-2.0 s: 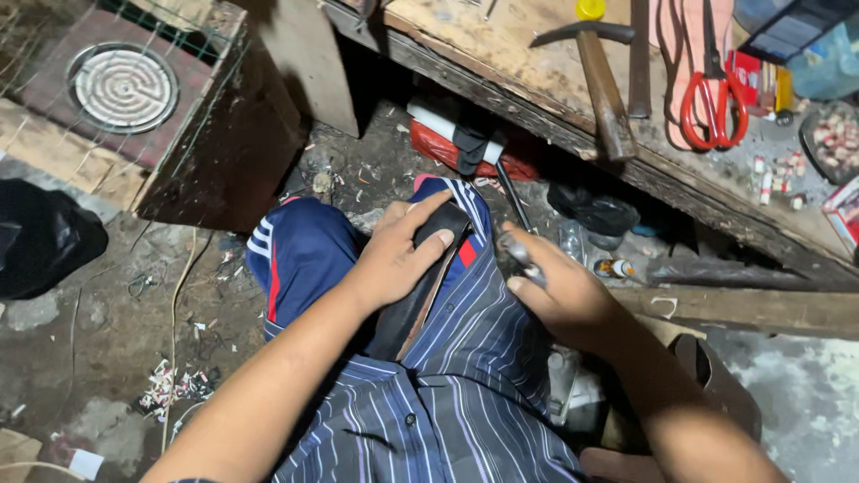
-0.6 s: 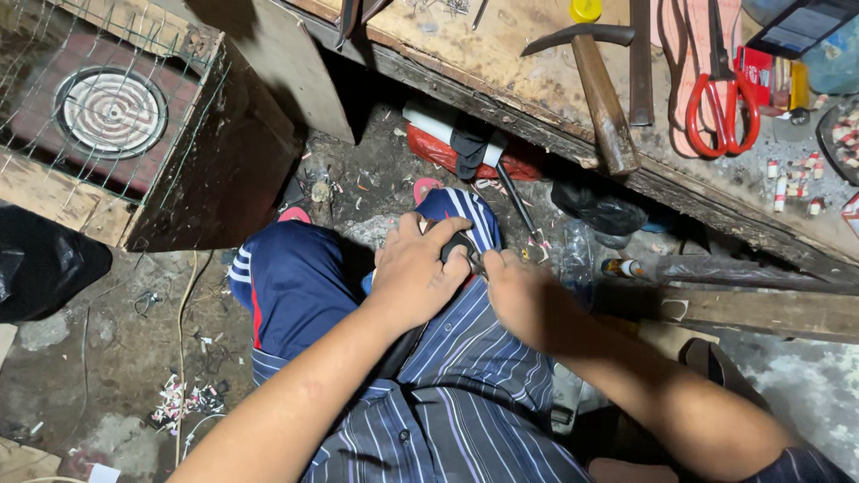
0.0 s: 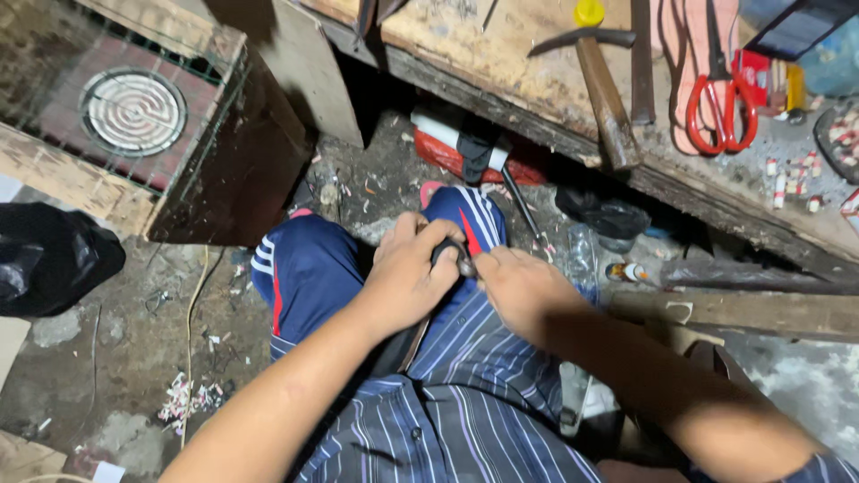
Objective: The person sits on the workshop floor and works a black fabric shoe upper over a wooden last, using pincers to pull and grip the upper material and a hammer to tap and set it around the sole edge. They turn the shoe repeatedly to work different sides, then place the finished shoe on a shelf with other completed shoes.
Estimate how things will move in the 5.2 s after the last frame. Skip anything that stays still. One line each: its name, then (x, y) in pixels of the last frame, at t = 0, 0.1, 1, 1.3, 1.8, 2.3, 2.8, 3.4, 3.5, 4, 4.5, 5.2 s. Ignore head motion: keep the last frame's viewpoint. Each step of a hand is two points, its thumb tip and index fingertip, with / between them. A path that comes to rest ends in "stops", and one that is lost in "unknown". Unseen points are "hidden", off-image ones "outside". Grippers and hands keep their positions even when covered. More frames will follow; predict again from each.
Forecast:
black shoe on wooden last: (421, 293) (420, 293) (375, 338) (369, 338) (375, 334) (382, 318) (379, 311) (375, 271) stops
grey-handled pincers: (472, 270) (480, 278) (416, 352) (406, 341) (401, 355) (412, 335) (494, 348) (484, 348) stops
wooden-handled hammer: (603, 91) (603, 91) (603, 91) (603, 91) (603, 91) (603, 91) (603, 91) (606, 88) (605, 82) (519, 266) (589, 259) (573, 284)
left hand: (455, 257)/(459, 236) (449, 277)/(455, 248) (382, 321)/(382, 287) (370, 320)/(374, 291) (390, 324)/(388, 296) (398, 309)/(391, 269) (398, 293)/(382, 233) (434, 274)/(437, 223) (432, 280)/(419, 217) (430, 283)/(413, 215) stops
right hand: (485, 290)/(485, 271) (490, 307)/(489, 286) (434, 363)/(430, 329) (420, 361)/(426, 334) (453, 359)/(456, 356) (448, 350)/(432, 284) (491, 369)/(481, 331) (593, 136)/(630, 96) (590, 150)/(615, 114) (523, 294)/(524, 289) (553, 282)/(555, 254) (538, 309)/(541, 288)

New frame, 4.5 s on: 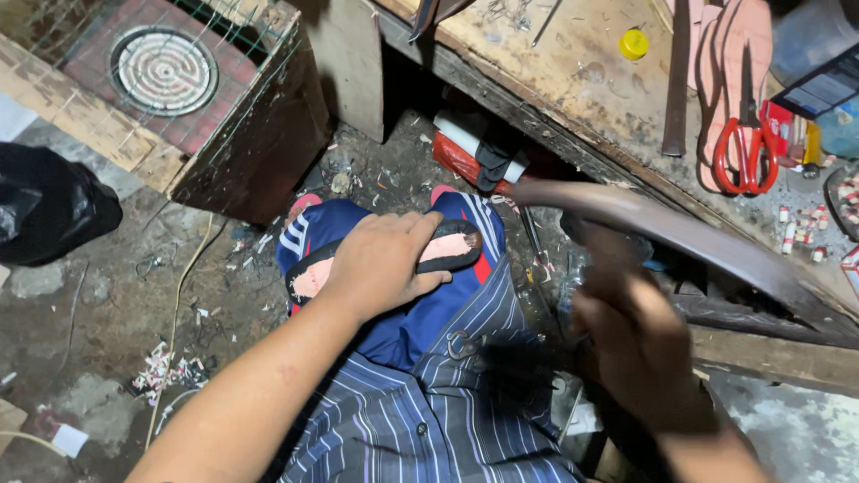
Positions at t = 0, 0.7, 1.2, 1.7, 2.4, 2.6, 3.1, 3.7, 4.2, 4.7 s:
black shoe on wooden last: (385, 264) (386, 262) (385, 261) (385, 261) (397, 249) (394, 248) (382, 267) (327, 319) (345, 292) (402, 256)
wooden-handled hammer: (620, 275) (594, 302) (484, 284) (522, 277) (551, 362) (506, 328) (509, 298) (426, 308) (427, 290) (467, 277)
left hand: (445, 283)/(436, 218) (445, 285)/(436, 216) (446, 281)/(427, 202) (442, 281)/(442, 215) (399, 289)/(385, 209) (394, 288)/(375, 208) (377, 304)/(358, 227) (270, 247)/(321, 232) (258, 213)/(295, 222) (297, 196)/(330, 206)
right hand: (574, 295)/(575, 269) (552, 320)/(556, 300) (499, 316)/(520, 303) (537, 327)/(543, 311) (523, 334)/(520, 290) (514, 339)/(521, 287) (529, 324)/(535, 268) (463, 330)/(454, 268) (458, 314)/(454, 263) (572, 340)/(590, 281)

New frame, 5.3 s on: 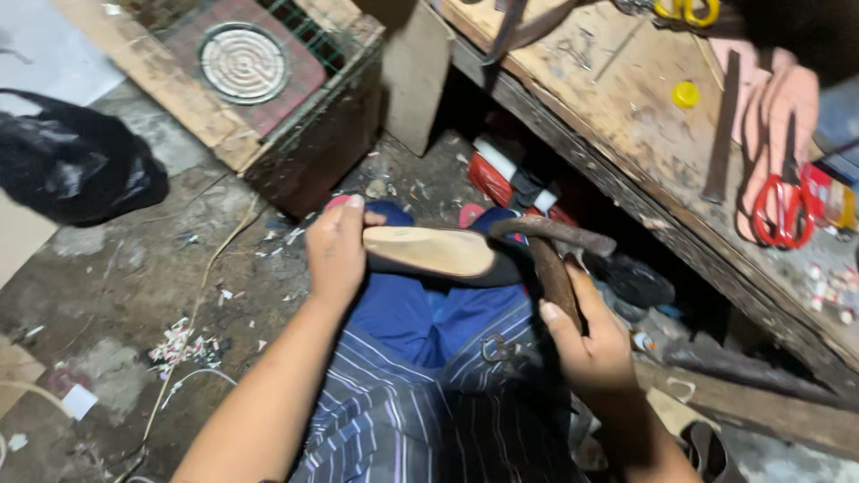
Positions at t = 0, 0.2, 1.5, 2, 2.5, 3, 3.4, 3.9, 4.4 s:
black shoe on wooden last: (446, 255) (447, 257) (451, 256) (447, 237) (455, 250) (450, 246) (451, 224) (454, 262) (455, 251)
wooden-handled hammer: (553, 278) (562, 291) (561, 287) (537, 294) (589, 279) (568, 298) (533, 283) (583, 296) (537, 263)
left hand: (368, 196)/(384, 209) (426, 250)/(416, 229) (441, 265)/(414, 243) (442, 234)/(422, 217) (442, 264)/(418, 233) (442, 252)/(409, 231) (446, 202)/(405, 204) (440, 283)/(416, 237) (418, 291)/(441, 218)
right hand: (548, 311)/(563, 269) (568, 321)/(583, 281) (552, 316)/(567, 274) (538, 321)/(550, 291) (582, 310)/(598, 278) (573, 313)/(582, 279) (534, 305)/(544, 272) (576, 322)/(589, 284) (536, 295)/(554, 255)

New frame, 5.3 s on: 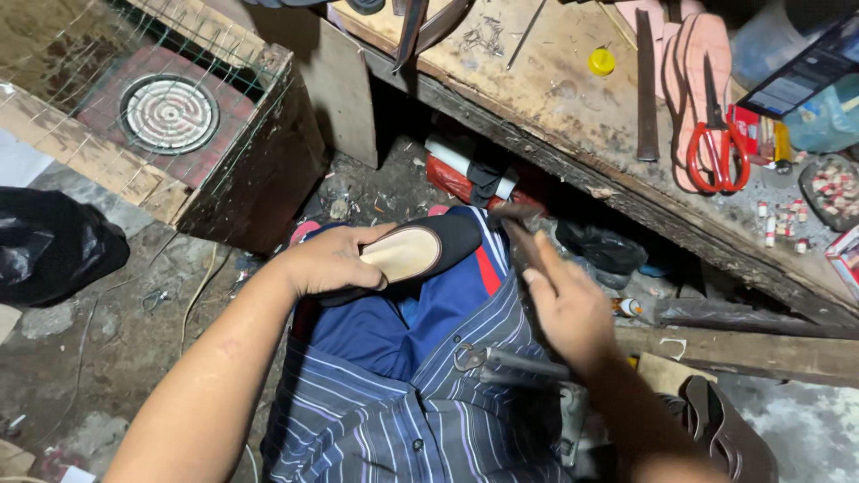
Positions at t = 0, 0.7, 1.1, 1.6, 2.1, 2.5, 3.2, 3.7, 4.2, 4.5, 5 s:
wooden-handled hammer: (529, 252) (523, 253) (497, 246) (509, 263) (527, 270) (513, 235) (514, 254) (546, 238) (527, 242) (519, 255) (536, 260)
left hand: (381, 286)/(409, 234) (375, 284)/(399, 233) (383, 307)/(395, 230) (383, 292)/(396, 231) (388, 286)/(404, 228) (389, 296)/(408, 236) stops
right hand: (524, 280)/(536, 244) (521, 284)/(532, 247) (503, 286)/(516, 244) (518, 286)/(531, 250) (533, 286)/(544, 259) (524, 284)/(535, 233) (525, 289)/(540, 245) (544, 282)/(560, 238) (530, 282)/(547, 238) (535, 279)/(557, 231) (542, 281)/(531, 251)

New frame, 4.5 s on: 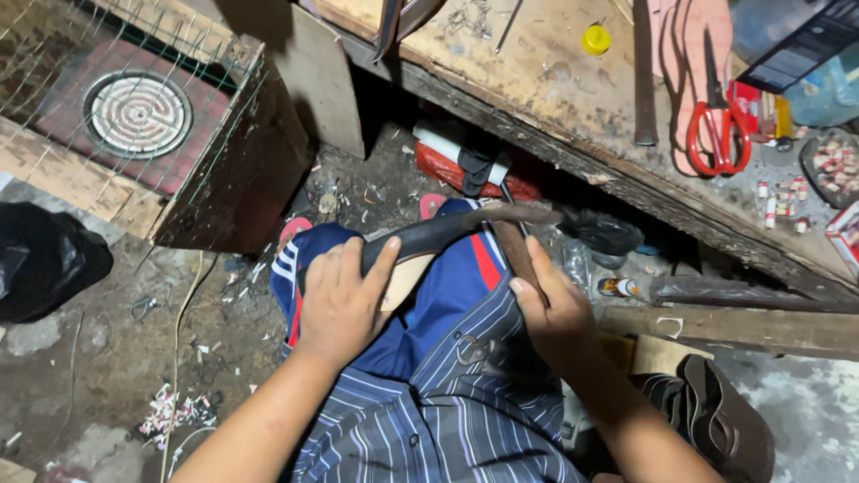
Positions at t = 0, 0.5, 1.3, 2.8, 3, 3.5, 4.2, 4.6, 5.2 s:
black shoe on wooden last: (399, 254) (397, 252) (399, 230) (319, 245) (305, 268) (286, 270) (310, 296) (318, 299) (312, 286)
grey-handled pincers: (502, 358) (502, 358) (502, 358) (502, 358) (510, 351) (442, 346) (357, 383) (359, 389) (363, 346)
wooden-handled hammer: (518, 255) (534, 256) (514, 276) (622, 139) stops
left hand: (385, 297)/(393, 238) (382, 299)/(391, 238) (409, 267)/(392, 195) (333, 262)/(310, 221) (304, 269)/(275, 222) (264, 273)/(264, 209) (317, 321)/(317, 255) (329, 325)/(331, 258) (317, 307)/(326, 252)
right hand: (533, 271)/(554, 221) (540, 272)/(527, 241) (508, 299)/(520, 263) (584, 203)/(593, 189) (520, 353)/(531, 325) (467, 359)/(452, 323) (392, 364)/(376, 371) (400, 372)/(389, 393) (368, 341)/(365, 351)

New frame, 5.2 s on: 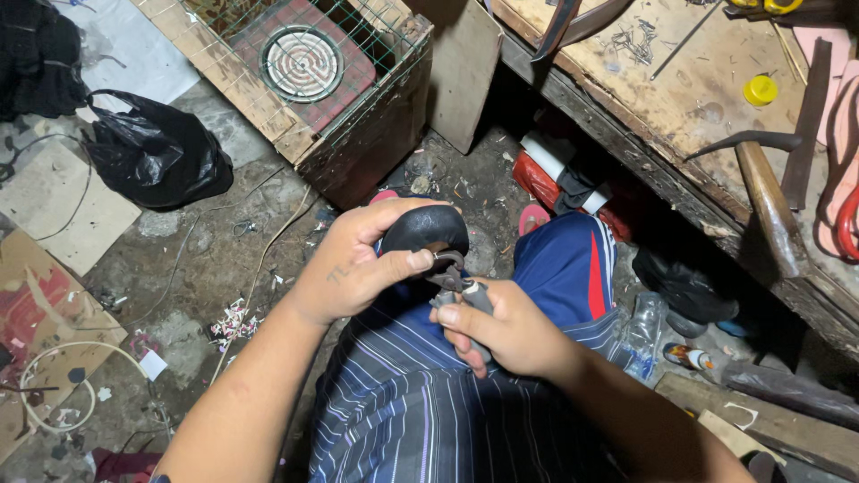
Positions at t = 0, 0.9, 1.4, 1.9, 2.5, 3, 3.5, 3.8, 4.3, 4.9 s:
black shoe on wooden last: (424, 241) (430, 240) (382, 232) (405, 272) (401, 296) (402, 292) (416, 298) (413, 294) stops
grey-handled pincers: (460, 306) (468, 312) (672, 115) (699, 105) stops
black and brown strap: (596, 19) (596, 19) (596, 19) (596, 19) (596, 19) outside (474, 157) (424, 192) (385, 218) (402, 235)
left hand: (425, 260)/(444, 216) (427, 250)/(436, 210) (386, 233)/(374, 203) (337, 210)/(366, 178) (407, 204)/(418, 193) (412, 202)/(419, 191) (421, 216)/(422, 198) (419, 238)/(408, 209) (393, 228)/(399, 218) (369, 207)/(381, 221)
right hand: (446, 310)/(438, 320) (448, 322)/(447, 333) (643, 124)/(680, 106) (468, 262)/(447, 235) (507, 127)/(521, 105) outside (498, 203)/(504, 160) (477, 257)/(467, 244) (456, 278)/(457, 268) (455, 298)/(461, 314)

